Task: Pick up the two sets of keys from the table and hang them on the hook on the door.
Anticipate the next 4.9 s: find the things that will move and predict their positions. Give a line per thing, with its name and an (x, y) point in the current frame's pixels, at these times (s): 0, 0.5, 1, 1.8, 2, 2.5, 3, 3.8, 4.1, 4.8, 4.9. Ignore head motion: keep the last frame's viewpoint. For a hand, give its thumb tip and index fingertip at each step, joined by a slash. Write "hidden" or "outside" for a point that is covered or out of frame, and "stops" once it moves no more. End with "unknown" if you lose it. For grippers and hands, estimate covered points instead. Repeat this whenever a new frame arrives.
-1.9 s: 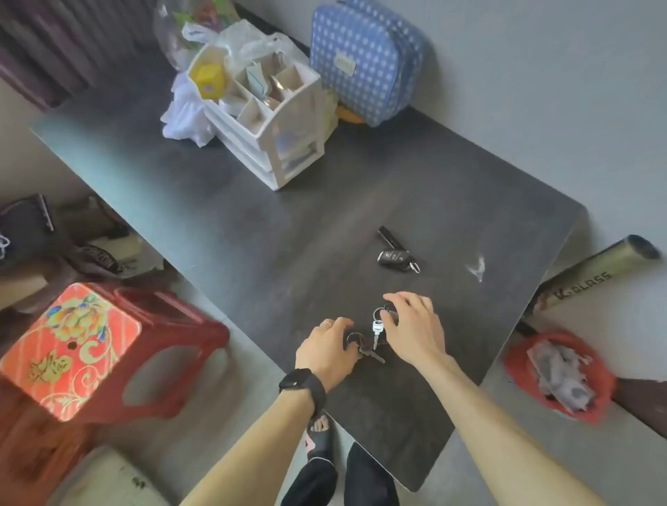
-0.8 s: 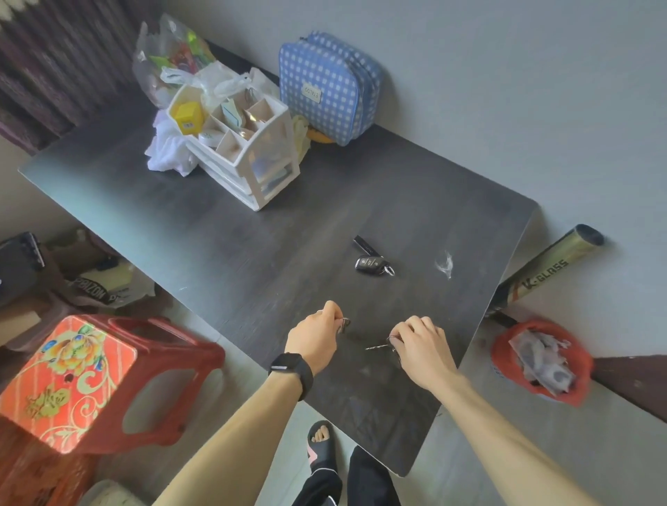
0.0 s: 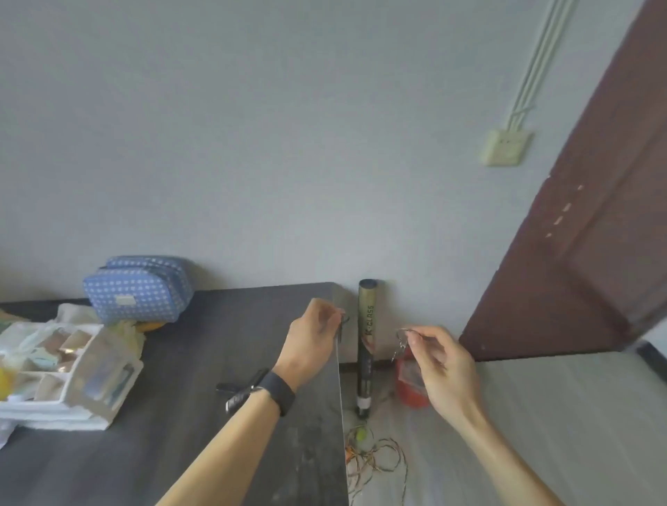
small set of keys on a ring: (342, 326) (631, 254) outside outside outside outside outside stops
larger bunch of keys on a ring: (400, 344) outside outside outside outside outside outside outside outside outside hidden
left hand: (336, 311)/(336, 316) (645, 226)/(643, 234) outside outside outside outside outside outside outside (651, 133)/(660, 97) (623, 169)/(617, 142)
right hand: (411, 336)/(405, 332) outside outside outside outside outside outside outside outside outside outside

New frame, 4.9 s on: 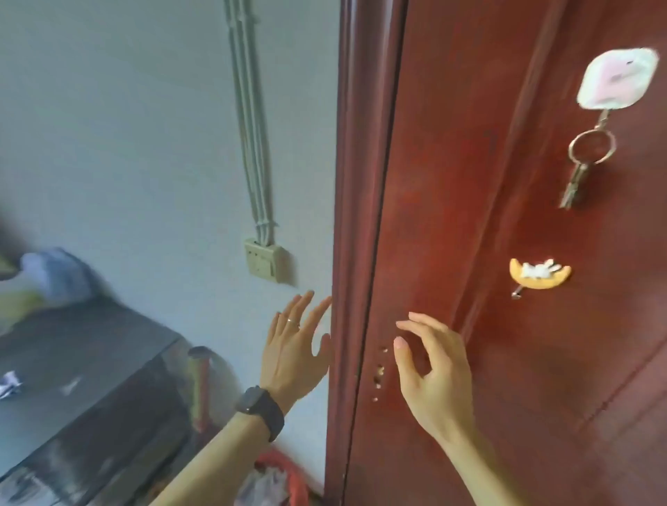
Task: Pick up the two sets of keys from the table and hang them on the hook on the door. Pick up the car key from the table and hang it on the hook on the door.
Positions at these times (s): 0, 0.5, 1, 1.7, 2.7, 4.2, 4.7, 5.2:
black car key with strap: (8, 386) (8, 386) (8, 386) (5, 392) outside (356, 497) (607, 413) outside
left hand: (325, 336)/(328, 297) (7, 473)/(4, 436) outside outside outside (397, 384)/(400, 387) (649, 278)/(625, 279) outside
right hand: (400, 344)/(397, 329) (77, 440)/(79, 420) outside (4, 373)/(25, 374) outside (404, 410)/(405, 406) outside outside

